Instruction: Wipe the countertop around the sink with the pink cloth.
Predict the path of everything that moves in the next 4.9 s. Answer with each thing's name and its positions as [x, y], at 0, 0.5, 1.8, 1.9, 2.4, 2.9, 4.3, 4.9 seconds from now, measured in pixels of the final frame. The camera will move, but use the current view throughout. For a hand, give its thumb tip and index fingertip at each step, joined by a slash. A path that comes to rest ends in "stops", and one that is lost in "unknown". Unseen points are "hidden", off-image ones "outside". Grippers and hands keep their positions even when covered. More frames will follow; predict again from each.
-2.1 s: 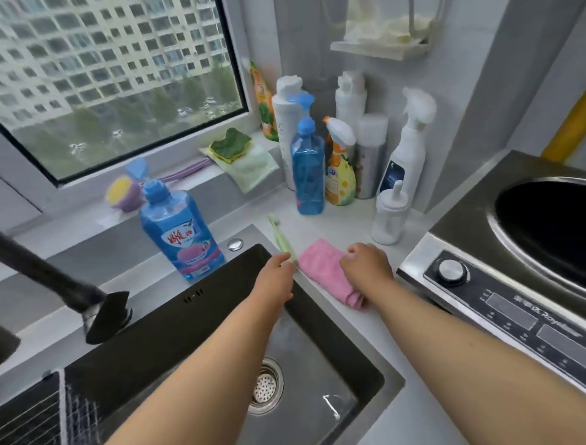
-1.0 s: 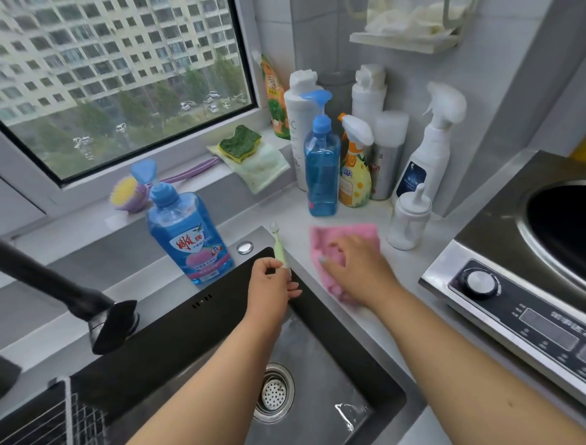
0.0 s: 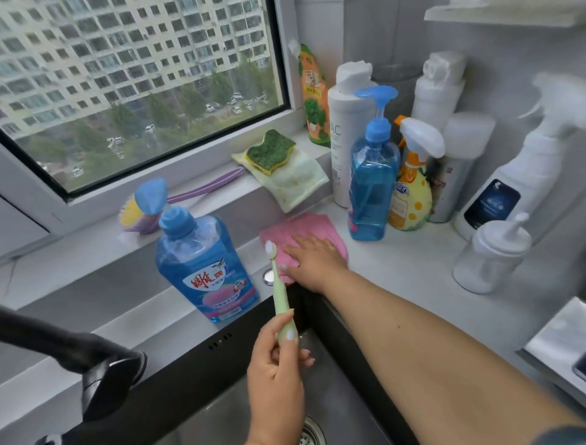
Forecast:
pink cloth: [304, 243] [423, 338] [363, 318] [347, 308] [280, 252] [198, 317] [323, 350] [475, 407]
light green toothbrush: [279, 292] [330, 277] [349, 283] stops
wide blue dish soap pump bottle with pink label: [206, 270] [206, 270] [206, 270] [207, 267] [147, 241] [95, 241] [195, 275] [198, 275]
left hand: [288, 331]/[293, 312] [352, 296]/[354, 282] [204, 287]/[125, 254] [208, 280]/[147, 236] [160, 257]/[117, 219] [104, 263]/[56, 217] [197, 291]/[156, 255] [402, 443]/[392, 389]
right hand: [282, 265]/[281, 241] [403, 354]/[397, 342] [381, 301]/[364, 289] [368, 286]/[351, 276] [286, 231]/[274, 244] [179, 330]/[171, 294] [320, 329]/[320, 347] [454, 421]/[430, 359]

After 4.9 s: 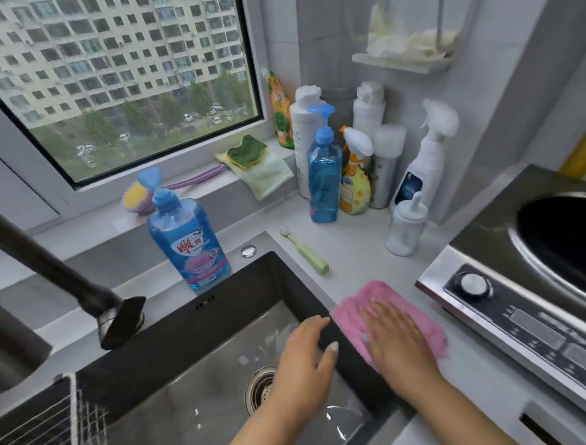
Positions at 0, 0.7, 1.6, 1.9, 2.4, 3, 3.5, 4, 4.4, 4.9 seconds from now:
pink cloth: [386, 321] [394, 318] [440, 400] [443, 403] outside outside outside outside outside outside
left hand: [334, 339]/[330, 310] [393, 369]/[362, 330] outside outside outside outside outside outside unknown
right hand: [370, 327]/[362, 298] [379, 330]/[369, 289] [414, 407]/[407, 360] [414, 414]/[413, 365] outside outside/[382, 415] outside outside unknown

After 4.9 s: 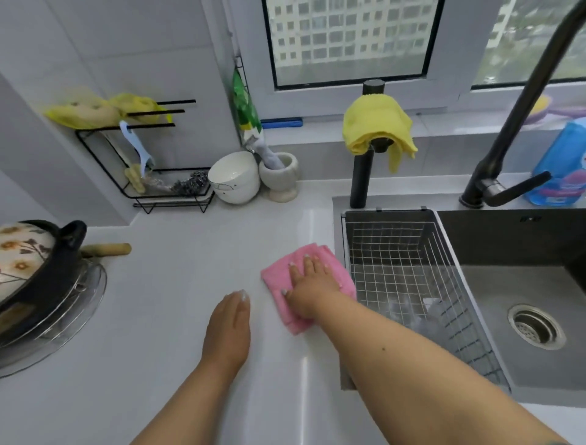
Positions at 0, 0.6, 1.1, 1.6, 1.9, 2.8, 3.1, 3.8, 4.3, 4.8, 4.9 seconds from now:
pink cloth: [307, 283] [283, 228] [299, 252] [225, 241] [213, 278] [174, 389] [274, 291] [233, 368] [307, 291] [304, 221] [303, 220]
left hand: [242, 297]/[248, 290] [241, 281]/[233, 285] [177, 308]/[175, 304] [175, 314]/[169, 315] [164, 317]/[162, 312] [99, 337]/[117, 336] [170, 331]/[183, 330] [172, 332]/[187, 330] [249, 280]/[259, 287] [267, 256]/[270, 253] [268, 255]/[270, 254]
right hand: [285, 286]/[291, 258] [261, 234]/[261, 218] [283, 261]/[275, 243] [198, 256]/[198, 241] [198, 304]/[189, 291] [163, 441]/[151, 432] [258, 313]/[246, 292] [221, 420]/[206, 396] [291, 310]/[281, 280] [285, 229]/[285, 209] [285, 228]/[284, 210]

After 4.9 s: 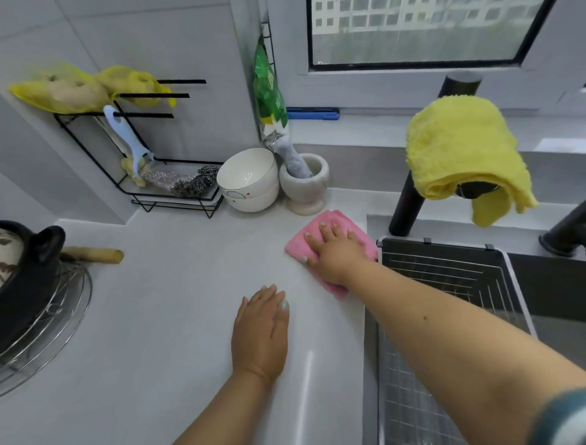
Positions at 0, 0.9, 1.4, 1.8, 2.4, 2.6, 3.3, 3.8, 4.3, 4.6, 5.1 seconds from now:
pink cloth: [330, 246] [348, 378] [359, 324] [464, 340] [456, 220] [443, 224] [511, 212] [529, 224] [563, 301] outside [555, 408]
left hand: [281, 304]/[284, 290] [324, 347]/[311, 347] [345, 268]/[365, 297] [453, 278]/[449, 286] [427, 277]/[405, 260] [424, 274]/[407, 259] [418, 272]/[403, 262] [418, 273]/[404, 265] [423, 269]/[419, 276] [517, 289]/[531, 316] [538, 339]/[532, 326]
right hand: [305, 255]/[306, 229] [369, 309]/[341, 337] [375, 334]/[358, 334] [468, 326]/[471, 293] [474, 198]/[475, 185] [446, 213]/[431, 213] [486, 215]/[483, 208] [500, 226]/[500, 239] outside/[552, 287] outside/[574, 362] outside

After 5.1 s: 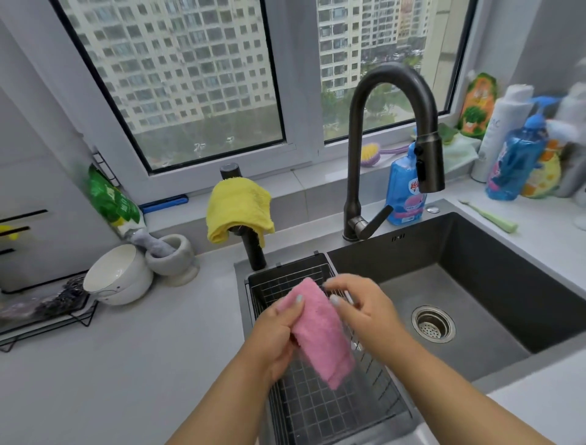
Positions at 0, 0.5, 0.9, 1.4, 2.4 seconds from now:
pink cloth: [320, 330] [314, 348] [349, 327] [491, 286] [556, 251]
left hand: [306, 297]/[312, 292] [323, 319]/[328, 308] [355, 306]/[353, 282] [478, 253]/[469, 261] [540, 243]/[537, 226]
right hand: [327, 296]/[317, 288] [320, 319]/[309, 297] [355, 329]/[348, 305] [504, 281]/[492, 272] [581, 251]/[578, 241]

